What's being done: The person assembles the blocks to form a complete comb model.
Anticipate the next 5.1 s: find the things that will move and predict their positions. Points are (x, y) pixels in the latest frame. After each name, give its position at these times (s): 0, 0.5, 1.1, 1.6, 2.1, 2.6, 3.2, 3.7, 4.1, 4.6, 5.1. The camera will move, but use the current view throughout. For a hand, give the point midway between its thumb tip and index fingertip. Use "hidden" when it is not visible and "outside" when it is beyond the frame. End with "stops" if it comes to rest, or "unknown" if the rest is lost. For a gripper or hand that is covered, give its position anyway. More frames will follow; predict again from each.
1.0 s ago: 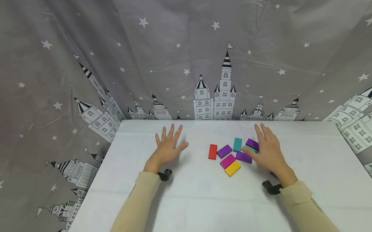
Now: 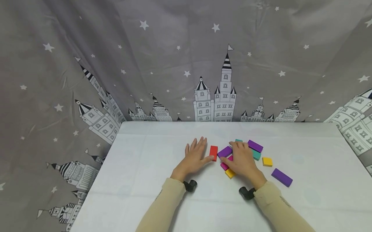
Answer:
red rectangular block: (213, 153) (213, 153) (213, 154) (205, 150) (197, 147) (198, 146) (196, 141) stops
purple rectangular block: (225, 153) (225, 153) (225, 153) (225, 153) (225, 153) (225, 153) (223, 152) (219, 142) (211, 132) (202, 127) (199, 128)
left hand: (203, 147) (207, 151) (207, 153) (199, 148) (191, 146) (190, 146) (189, 141) stops
right hand: (219, 150) (218, 151) (218, 152) (218, 152) (217, 151) (218, 152) (217, 153) (212, 142) (205, 131) (195, 127) (193, 128)

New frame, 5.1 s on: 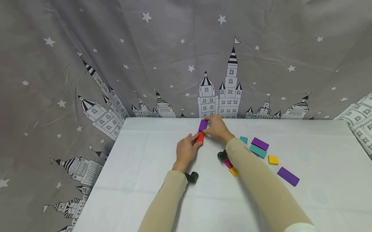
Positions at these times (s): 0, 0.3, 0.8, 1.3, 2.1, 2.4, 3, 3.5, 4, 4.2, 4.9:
left hand: (193, 137) (193, 137) (193, 138) (193, 137) (192, 135) (190, 132) (191, 128) (193, 129) stops
right hand: (196, 125) (197, 125) (197, 124) (196, 124) (203, 119) (212, 120) (227, 138) (227, 157) (225, 161) (225, 161) (222, 159)

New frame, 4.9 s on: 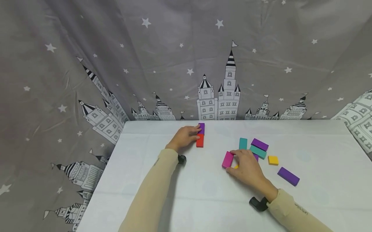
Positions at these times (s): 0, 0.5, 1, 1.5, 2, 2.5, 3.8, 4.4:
magenta rectangular block: (228, 160) (221, 154) (212, 150) (204, 151) (201, 153) stops
right hand: (222, 160) (214, 155) (205, 151) (197, 151) (194, 152) (193, 153) (192, 153) (212, 142)

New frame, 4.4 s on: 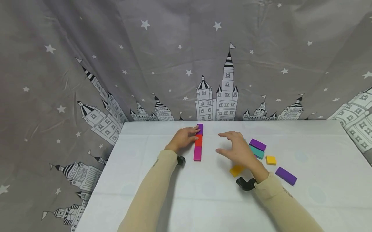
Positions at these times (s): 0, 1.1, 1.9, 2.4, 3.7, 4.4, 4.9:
small yellow square block: (271, 160) hidden hidden hidden (270, 160) (249, 157) (224, 162)
right hand: (210, 143) (234, 138) (235, 142) (246, 143) (261, 159) (240, 158) (215, 163)

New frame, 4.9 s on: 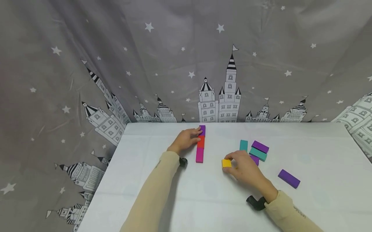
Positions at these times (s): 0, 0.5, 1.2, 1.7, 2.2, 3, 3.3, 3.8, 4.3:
small yellow square block: (227, 164) (212, 168) (208, 169) (207, 169) (202, 167) (200, 166) stops
right hand: (217, 165) (203, 169) (199, 168) (201, 170) (196, 168) (195, 167) (194, 167) (194, 166) (199, 160)

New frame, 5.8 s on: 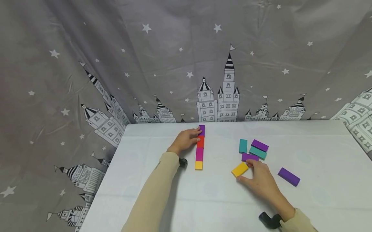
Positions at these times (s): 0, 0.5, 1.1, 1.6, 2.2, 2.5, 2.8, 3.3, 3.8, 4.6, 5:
long yellow rectangular block: (240, 169) (239, 169) (236, 170) (226, 168) (211, 173) (205, 176) (200, 178) stops
right hand: (235, 169) (232, 170) (230, 169) (220, 169) (204, 174) (198, 177) (194, 178) (192, 180) (191, 181) (190, 179) (194, 174)

